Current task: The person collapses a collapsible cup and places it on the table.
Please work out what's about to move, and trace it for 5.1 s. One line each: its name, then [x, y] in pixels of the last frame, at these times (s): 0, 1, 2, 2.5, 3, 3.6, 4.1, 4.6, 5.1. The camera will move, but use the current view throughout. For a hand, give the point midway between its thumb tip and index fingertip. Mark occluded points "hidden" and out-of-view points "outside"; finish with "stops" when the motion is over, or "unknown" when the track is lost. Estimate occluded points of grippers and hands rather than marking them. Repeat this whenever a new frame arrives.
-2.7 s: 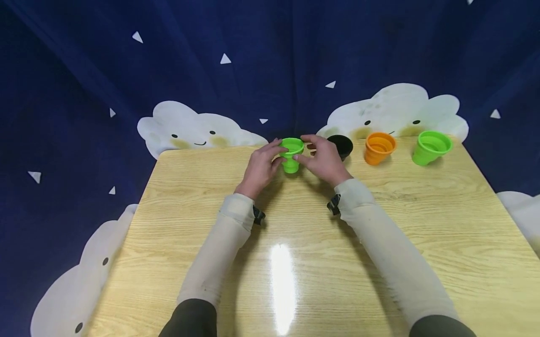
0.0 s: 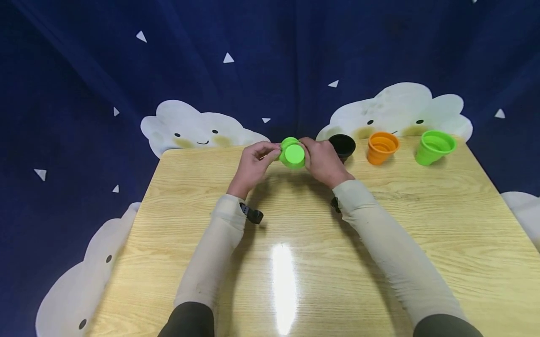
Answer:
small green collapsible cup: [293, 154] [294, 152] [289, 146] [283, 141] [285, 141] [288, 142] stops

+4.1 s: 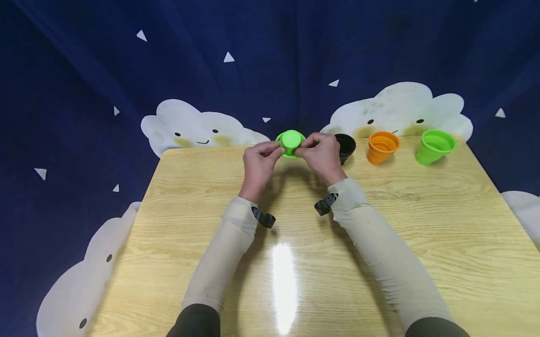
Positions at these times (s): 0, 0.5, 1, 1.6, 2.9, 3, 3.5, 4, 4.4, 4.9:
right hand: [300, 150] [301, 149] [302, 150] [303, 139] [303, 140] [303, 140] [300, 140] stops

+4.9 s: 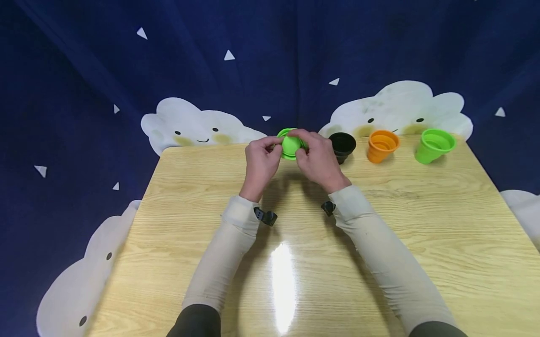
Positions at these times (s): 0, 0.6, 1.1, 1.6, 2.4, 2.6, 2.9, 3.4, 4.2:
small green collapsible cup: [290, 144] [290, 141] [292, 140] [295, 143] [298, 154] [298, 155] [298, 157] [299, 160] [301, 161]
left hand: [284, 142] [289, 147] [289, 143] [291, 147] [296, 158] [296, 159] [297, 161] [298, 164] [300, 167]
right hand: [298, 142] [302, 135] [302, 141] [304, 144] [306, 157] [306, 159] [307, 161] [306, 165] [307, 166]

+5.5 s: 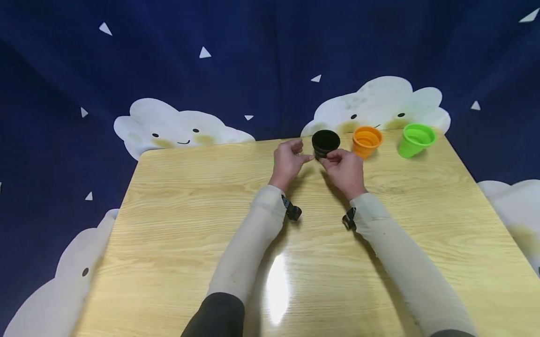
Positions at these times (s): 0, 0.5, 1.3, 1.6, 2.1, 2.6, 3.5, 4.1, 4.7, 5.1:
black collapsible cup: [326, 144] [325, 145] [325, 145] [325, 147] [322, 151] [320, 153] [316, 155] stops
left hand: [310, 148] [316, 144] [321, 145] [318, 146] [314, 144] [317, 150] [311, 150] [309, 150] [310, 144] [310, 142]
right hand: [326, 159] [338, 151] [333, 150] [333, 148] [334, 148] [331, 148] [322, 150] [321, 149] [324, 146] [323, 143]

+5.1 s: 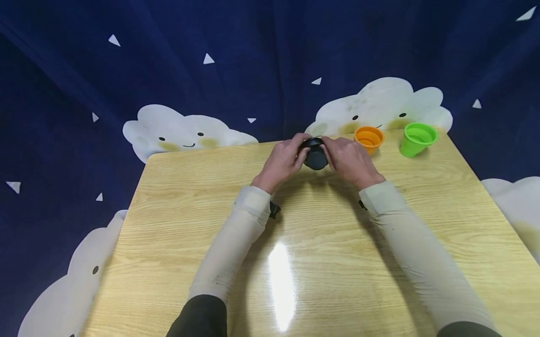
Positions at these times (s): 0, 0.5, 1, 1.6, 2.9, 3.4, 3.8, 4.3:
black collapsible cup: [315, 154] [321, 146] [321, 144] [316, 140] [299, 133] [304, 135] stops
left hand: [312, 143] [313, 152] [318, 155] [316, 152] [301, 142] [303, 143] [304, 145] [299, 136]
right hand: [325, 144] [331, 141] [329, 144] [324, 139] [312, 141] stops

